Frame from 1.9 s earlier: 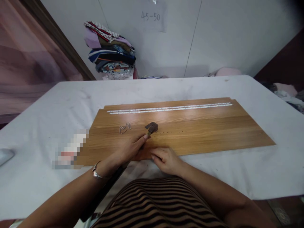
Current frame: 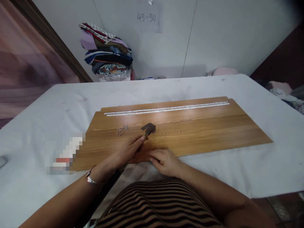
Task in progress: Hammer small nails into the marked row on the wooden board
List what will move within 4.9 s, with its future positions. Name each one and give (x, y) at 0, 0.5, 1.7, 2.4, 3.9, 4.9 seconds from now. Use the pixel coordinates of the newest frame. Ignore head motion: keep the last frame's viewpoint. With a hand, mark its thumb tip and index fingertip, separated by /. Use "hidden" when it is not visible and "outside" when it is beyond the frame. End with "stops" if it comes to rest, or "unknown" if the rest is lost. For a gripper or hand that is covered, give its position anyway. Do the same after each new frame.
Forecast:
claw hammer with yellow and black handle: (123, 165) (124, 165) (121, 165) (149, 118) (185, 161) (183, 164)
left hand: (145, 137)/(147, 143) (145, 137)/(146, 144) (144, 134)/(146, 141) (133, 71)/(143, 83) (154, 133)/(155, 134) (141, 146)/(141, 147)
right hand: (151, 159)/(147, 159) (151, 159)/(146, 159) (152, 158)/(147, 158) (150, 130)/(146, 121) (166, 144)/(164, 141) (163, 148)/(163, 146)

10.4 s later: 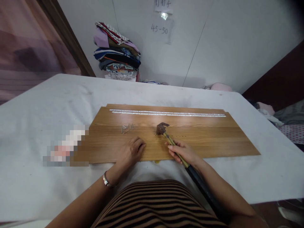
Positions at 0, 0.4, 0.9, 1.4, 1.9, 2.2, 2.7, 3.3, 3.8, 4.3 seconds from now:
left hand: (144, 144)/(144, 147) (144, 144)/(144, 147) (144, 145)/(144, 148) (144, 146)/(144, 148) (125, 133)/(127, 134) (126, 134)/(130, 134) (128, 137)/(133, 137) (127, 137)/(132, 137) (133, 136)/(127, 137) (128, 134)/(129, 135)

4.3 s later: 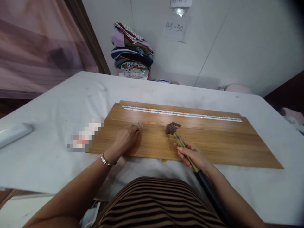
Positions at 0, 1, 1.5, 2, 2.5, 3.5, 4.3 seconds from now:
claw hammer with yellow and black handle: (195, 168) (194, 166) (194, 167) (198, 164) (199, 166) (202, 170) (201, 172)
small metal nail: hidden hidden hidden (150, 132) (170, 134) (174, 134) (172, 136)
left hand: (138, 131)/(138, 131) (138, 129)/(139, 131) (137, 130)/(139, 132) (147, 137)/(150, 136) (167, 133)/(169, 136) (170, 135)/(173, 134) (150, 141)/(151, 140)
right hand: (178, 148)/(176, 147) (178, 146)/(177, 147) (177, 147)/(177, 146) (182, 143)/(180, 142) (185, 145)/(181, 144) (187, 149)/(182, 147) (184, 150)/(180, 148)

